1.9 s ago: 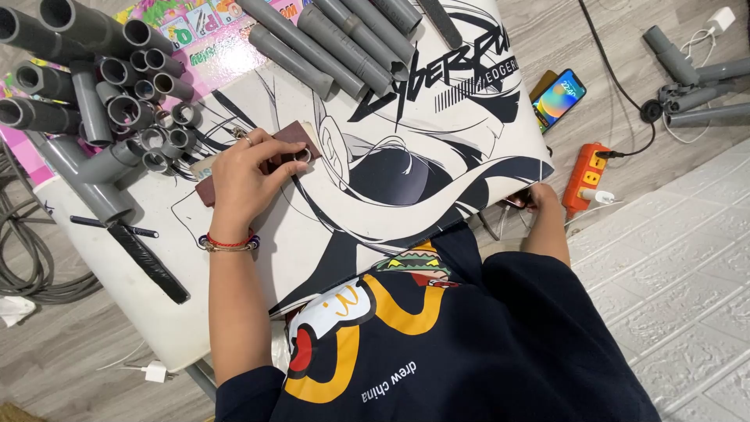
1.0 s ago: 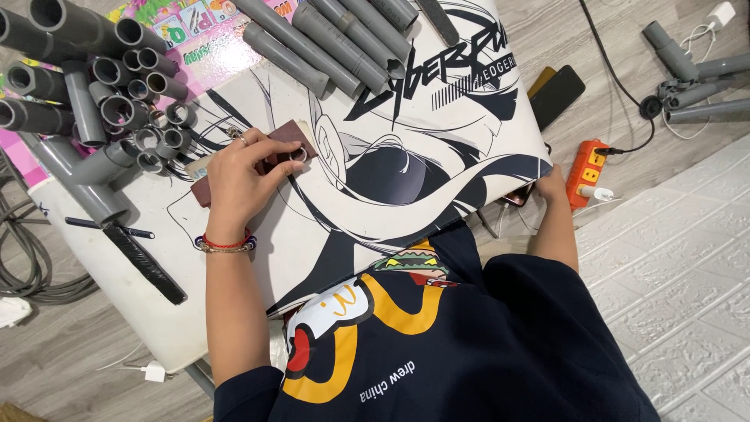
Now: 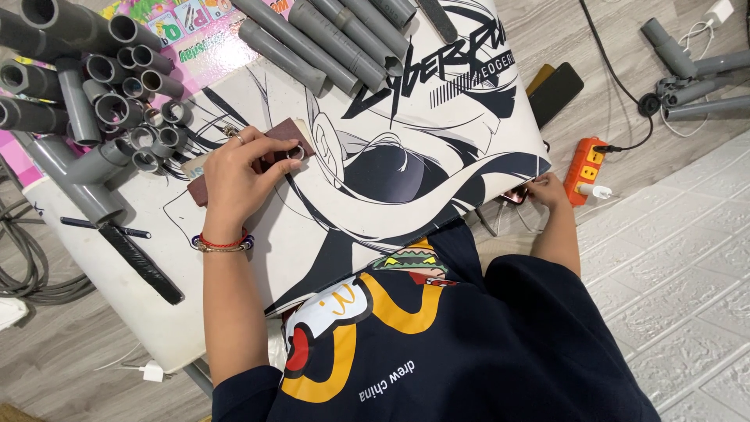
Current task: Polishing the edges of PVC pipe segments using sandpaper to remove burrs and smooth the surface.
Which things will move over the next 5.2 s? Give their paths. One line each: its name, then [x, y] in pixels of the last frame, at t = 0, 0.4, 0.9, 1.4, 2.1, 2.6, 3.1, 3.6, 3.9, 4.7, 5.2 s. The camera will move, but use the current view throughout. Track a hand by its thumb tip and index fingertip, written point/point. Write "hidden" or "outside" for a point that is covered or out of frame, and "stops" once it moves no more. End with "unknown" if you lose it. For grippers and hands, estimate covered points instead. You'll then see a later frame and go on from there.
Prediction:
small gray PVC pipe ring: [295, 152] [296, 152] [286, 139] [299, 156] [298, 147] [297, 152] [290, 133] [299, 154] [299, 152] [294, 150] [292, 149]
left hand: [301, 159]/[293, 144] [301, 161]/[293, 146] [292, 146]/[282, 132] [303, 165]/[294, 151] [297, 148]/[289, 136] [302, 162]/[293, 148] [293, 140]/[286, 126] [302, 162]/[295, 152] [304, 160]/[297, 149] [299, 160]/[292, 145] [296, 159]/[289, 144]
right hand: [524, 184]/[537, 180] [505, 197]/[535, 173] [524, 177]/[533, 178] [520, 175]/[533, 176] [523, 178]/[537, 177] [524, 179]/[537, 178] [522, 180]/[537, 179] [522, 180]/[537, 179] [524, 180]/[538, 178] [517, 182]/[535, 177] [525, 174]/[535, 179]

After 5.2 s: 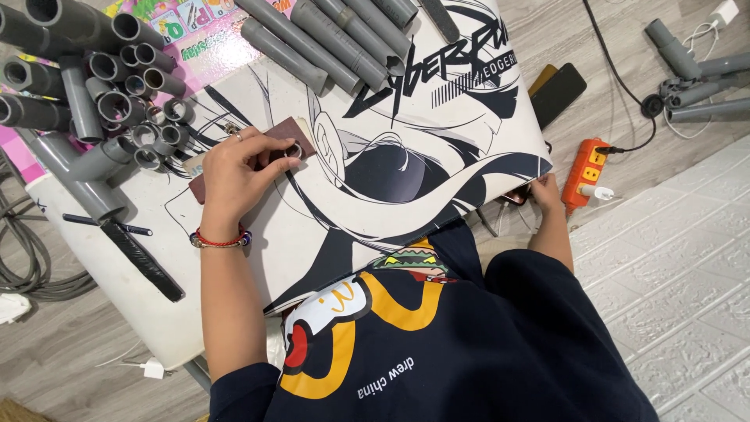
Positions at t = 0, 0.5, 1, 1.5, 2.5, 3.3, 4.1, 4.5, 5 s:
right hand: [527, 175]/[536, 181] [521, 165]/[534, 169] [533, 171]/[539, 176] [551, 164]/[544, 161] [544, 174]/[539, 173] [546, 175]/[539, 175] [540, 170]/[538, 176] [528, 163]/[541, 172] [532, 161]/[540, 170]

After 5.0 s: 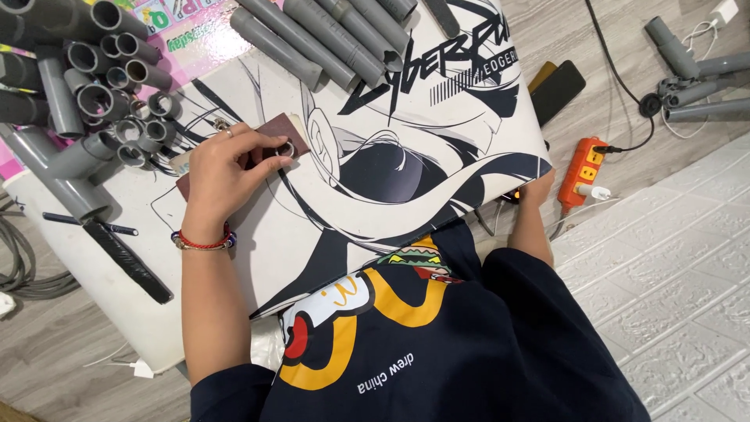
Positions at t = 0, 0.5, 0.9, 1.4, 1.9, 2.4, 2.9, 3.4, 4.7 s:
small gray PVC pipe ring: [285, 149] [287, 147] [287, 145] [275, 145] [262, 160] [258, 157] [289, 154] [317, 196] [298, 182]
folded reddish-brown sandpaper strip: [244, 157] [244, 157] [244, 157] [246, 160] [245, 160] [250, 163] [296, 190] [298, 192] [298, 183]
left hand: [290, 159]/[281, 144] [293, 157]/[283, 142] [294, 152]/[282, 136] [283, 152]/[269, 141] [271, 166]/[254, 154] [267, 164]/[252, 151] [302, 161]/[286, 145] [314, 204]/[314, 187] [304, 193]/[291, 175]
right hand: [531, 159]/[538, 168] [538, 182]/[542, 176] [526, 189]/[538, 178] [531, 180]/[541, 176] [523, 185]/[539, 177] [526, 175]/[541, 175] [522, 184]/[541, 178] [525, 191]/[543, 178] [525, 194]/[541, 176]

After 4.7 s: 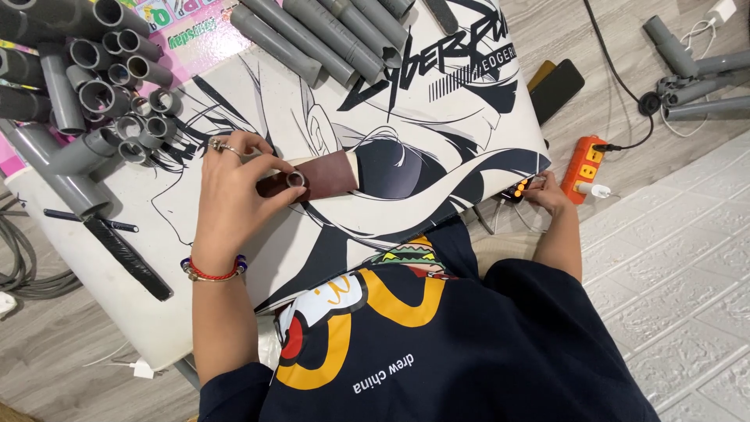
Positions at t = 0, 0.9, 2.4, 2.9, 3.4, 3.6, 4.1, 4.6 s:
right hand: [523, 194]/[538, 176] [515, 159]/[537, 164] [529, 173]/[536, 175] [527, 181]/[538, 178] [513, 187]/[537, 177] [514, 195]/[536, 180] [521, 196]/[541, 180] [521, 159]/[546, 160]

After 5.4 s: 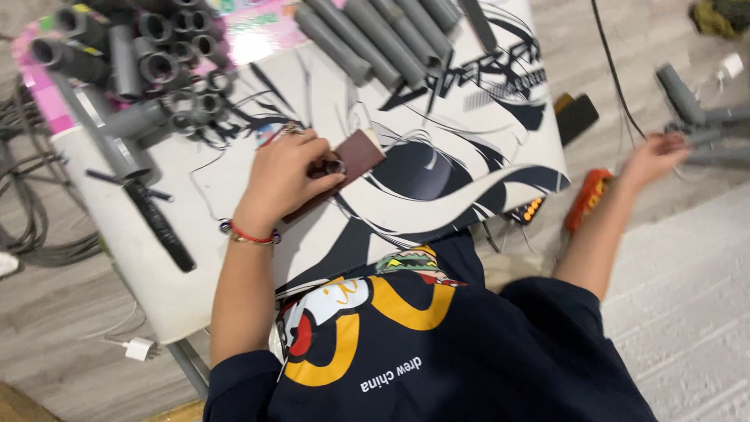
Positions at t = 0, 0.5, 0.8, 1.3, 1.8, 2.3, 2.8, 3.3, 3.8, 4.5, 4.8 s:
small gray PVC pipe ring: [334, 168] [317, 193] [310, 190] [322, 200] [325, 191] [324, 179] [320, 174] [316, 196] [333, 143] [319, 173] [317, 169]
folded reddish-brown sandpaper strip: [332, 178] [324, 205] [323, 203] [323, 211] [323, 208] [318, 208] [317, 210] [315, 210] [321, 178] [339, 195] [336, 196]
left hand: [337, 178]/[324, 165] [328, 199]/[323, 185] [326, 195]/[315, 167] [326, 209]/[305, 169] [309, 202]/[301, 190] [301, 195]/[299, 188] [297, 188]/[300, 182] [296, 186]/[299, 174] [288, 175]/[290, 175] [320, 187]/[317, 147] [314, 186]/[318, 148]
right hand: [660, 136]/[670, 134] [336, 205]/[308, 198] [313, 206]/[297, 207] [322, 209]/[325, 202] [329, 198]/[322, 185] [319, 184]/[315, 172] [312, 180]/[310, 165] [310, 206]/[310, 190] [334, 155]/[320, 136] [309, 182]/[322, 173] [313, 173]/[326, 171]

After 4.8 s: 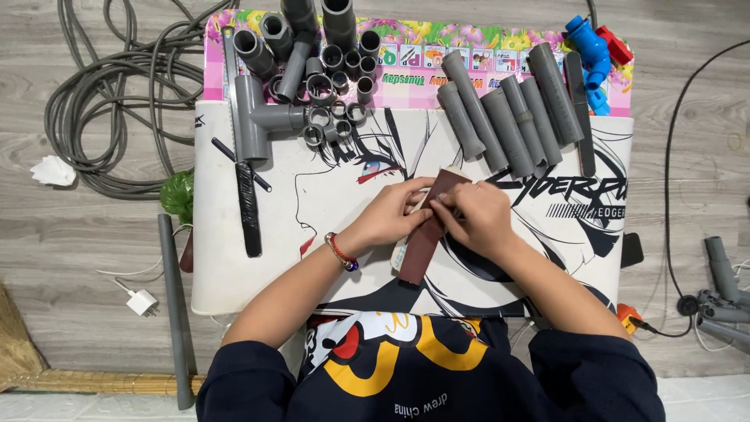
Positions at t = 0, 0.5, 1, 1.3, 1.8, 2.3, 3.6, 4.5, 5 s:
small gray PVC pipe ring: [439, 199] [435, 205] [473, 185] [452, 194] [457, 193] [447, 205] [457, 196] [454, 192] [465, 192]
folded reddish-brown sandpaper strip: [428, 226] [427, 226] [430, 209] [435, 218] [435, 222] [427, 228] [425, 222] [421, 208] [418, 206]
left hand: [425, 212]/[441, 183] [424, 212]/[439, 184] [422, 206]/[428, 170] [428, 214]/[440, 188] [431, 216]/[443, 181] [440, 220]/[443, 187] [435, 200]/[437, 193] [429, 190]/[433, 179] [425, 187]/[431, 178]
right hand: [434, 201]/[446, 204] [430, 207]/[442, 208] [467, 184]/[477, 171] [444, 197]/[455, 195] [450, 194]/[459, 197] [445, 204]/[446, 195] [454, 202]/[466, 193] [449, 197]/[464, 194] [468, 191]/[476, 191]

